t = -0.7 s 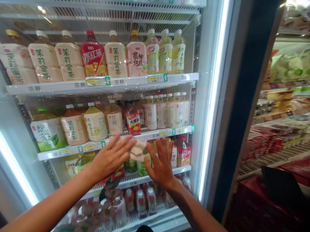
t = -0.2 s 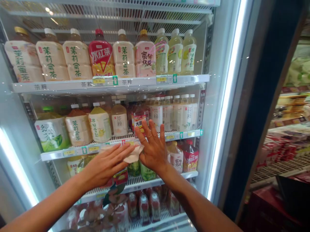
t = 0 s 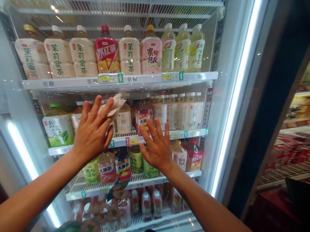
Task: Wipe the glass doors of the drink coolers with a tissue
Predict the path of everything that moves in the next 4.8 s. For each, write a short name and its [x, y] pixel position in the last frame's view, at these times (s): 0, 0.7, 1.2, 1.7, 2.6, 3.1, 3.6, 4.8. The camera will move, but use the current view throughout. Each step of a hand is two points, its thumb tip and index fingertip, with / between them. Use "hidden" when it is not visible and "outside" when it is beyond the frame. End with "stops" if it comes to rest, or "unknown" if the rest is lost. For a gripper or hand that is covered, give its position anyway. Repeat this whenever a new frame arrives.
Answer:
white tissue: [112, 106] [122, 143] [116, 139] [123, 156] [121, 151] [105, 153] [117, 153] [121, 188]
left hand: [114, 132]/[122, 119] [125, 166]/[124, 146] [123, 160]/[121, 142] [125, 171]/[124, 159] [125, 172]/[124, 158] [114, 174]/[110, 158] [121, 175]/[119, 161] [129, 200]/[130, 188]
right hand: [140, 142]/[141, 125] [139, 145]/[139, 128] [139, 144]/[138, 128] [143, 175]/[140, 162] [145, 178]/[141, 166] stops

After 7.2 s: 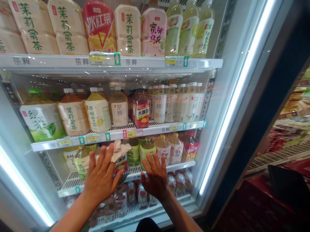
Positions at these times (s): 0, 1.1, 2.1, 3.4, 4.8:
white tissue: [118, 151] [129, 164] [129, 153] [122, 182] [151, 164]
left hand: [121, 172]/[119, 165] [133, 179]/[132, 172] [131, 170]/[128, 167] [119, 194]/[120, 185] [146, 179]/[147, 167]
right hand: [144, 172]/[140, 161] [144, 172]/[141, 161] [144, 171]/[140, 161] [144, 171]/[140, 160] [165, 160]/[171, 148]

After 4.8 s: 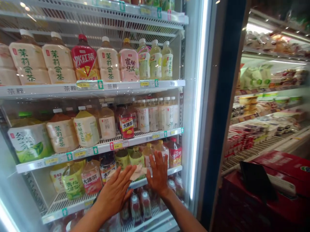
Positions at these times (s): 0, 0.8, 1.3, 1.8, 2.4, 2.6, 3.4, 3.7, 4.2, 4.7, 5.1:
white tissue: [137, 173] [128, 144] [127, 151] [121, 148] [117, 168] [118, 189] [90, 173] [98, 178] [108, 183] [114, 188] [115, 191]
left hand: [133, 188]/[133, 176] [135, 168]/[131, 156] [135, 173]/[131, 164] [125, 172]/[123, 160] [118, 189]/[117, 175] [116, 203]/[116, 191] [94, 191]/[91, 180] [99, 194]/[98, 183] [105, 199]/[105, 190] [112, 201]/[111, 196] [116, 204]/[116, 194]
right hand: [149, 167]/[151, 156] [151, 168]/[153, 156] [151, 168]/[152, 157] [150, 169]/[152, 157] [150, 168]/[151, 158] [149, 170]/[151, 159] [123, 181]/[117, 172] [123, 182]/[117, 172] [123, 185]/[117, 175] [121, 187]/[117, 175] [123, 187]/[118, 176]

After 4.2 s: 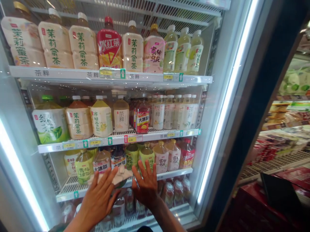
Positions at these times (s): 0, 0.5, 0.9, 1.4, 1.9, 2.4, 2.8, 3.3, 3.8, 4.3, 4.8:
white tissue: [121, 175] [126, 180] [127, 183] [145, 173] [159, 173] [161, 162] [154, 143] [130, 138] [125, 151] [118, 147] [126, 174]
left hand: [118, 189]/[118, 180] [124, 193]/[123, 187] [128, 195]/[128, 186] [143, 185]/[142, 181] [154, 185]/[155, 177] [160, 176]/[159, 169] [157, 164]/[152, 156] [134, 161]/[129, 153] [128, 169]/[123, 162] [121, 168]/[119, 158] [123, 187]/[127, 177]
right hand: [136, 178]/[131, 167] [134, 180]/[131, 168] [136, 181]/[132, 169] [167, 165]/[174, 155] [170, 168]/[175, 157] [170, 169]/[173, 158] [169, 168]/[174, 159] [167, 169]/[174, 159] [167, 170]/[172, 160] [134, 164]/[130, 153] [133, 174]/[127, 164]

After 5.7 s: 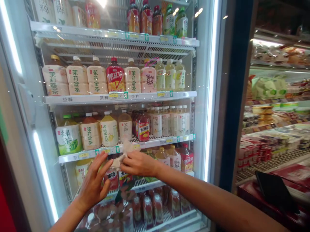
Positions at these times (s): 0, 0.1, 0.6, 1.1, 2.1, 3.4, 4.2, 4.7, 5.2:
white tissue: [119, 160] [130, 134] [134, 112] [126, 115] [105, 120] [162, 129] [130, 130] [118, 164] [130, 168]
left hand: [105, 174]/[112, 161] [102, 174]/[109, 161] [95, 164]/[104, 151] [100, 143]/[106, 128] [92, 141]/[89, 122] [135, 140]/[139, 124] [104, 167]/[102, 152] [104, 168]/[101, 155] [119, 173]/[116, 159]
right hand: [124, 161]/[123, 161] [130, 143]/[128, 142] [135, 118]/[136, 118] [129, 140]/[119, 128] [106, 146]/[98, 121] [161, 149]/[166, 126] [121, 164]/[122, 137] [121, 189]/[116, 164] [134, 184]/[127, 161]

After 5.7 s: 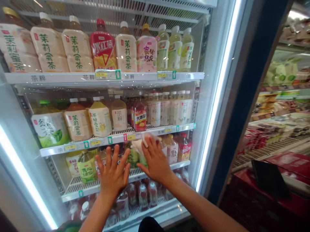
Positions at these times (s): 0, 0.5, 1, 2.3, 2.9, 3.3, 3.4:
white tissue: [144, 146] [151, 128] [163, 124] [143, 134] [128, 146] [125, 139] [130, 157]
left hand: [130, 163]/[129, 150] [129, 162]/[129, 150] [129, 162]/[128, 150] [115, 165]/[111, 152] [104, 169]/[97, 156] stops
right hand: [136, 162]/[142, 142] [138, 148]/[151, 130] [146, 144]/[162, 127] [126, 156]/[140, 138] [112, 165]/[123, 146] [112, 162]/[119, 143] [115, 172]/[124, 155]

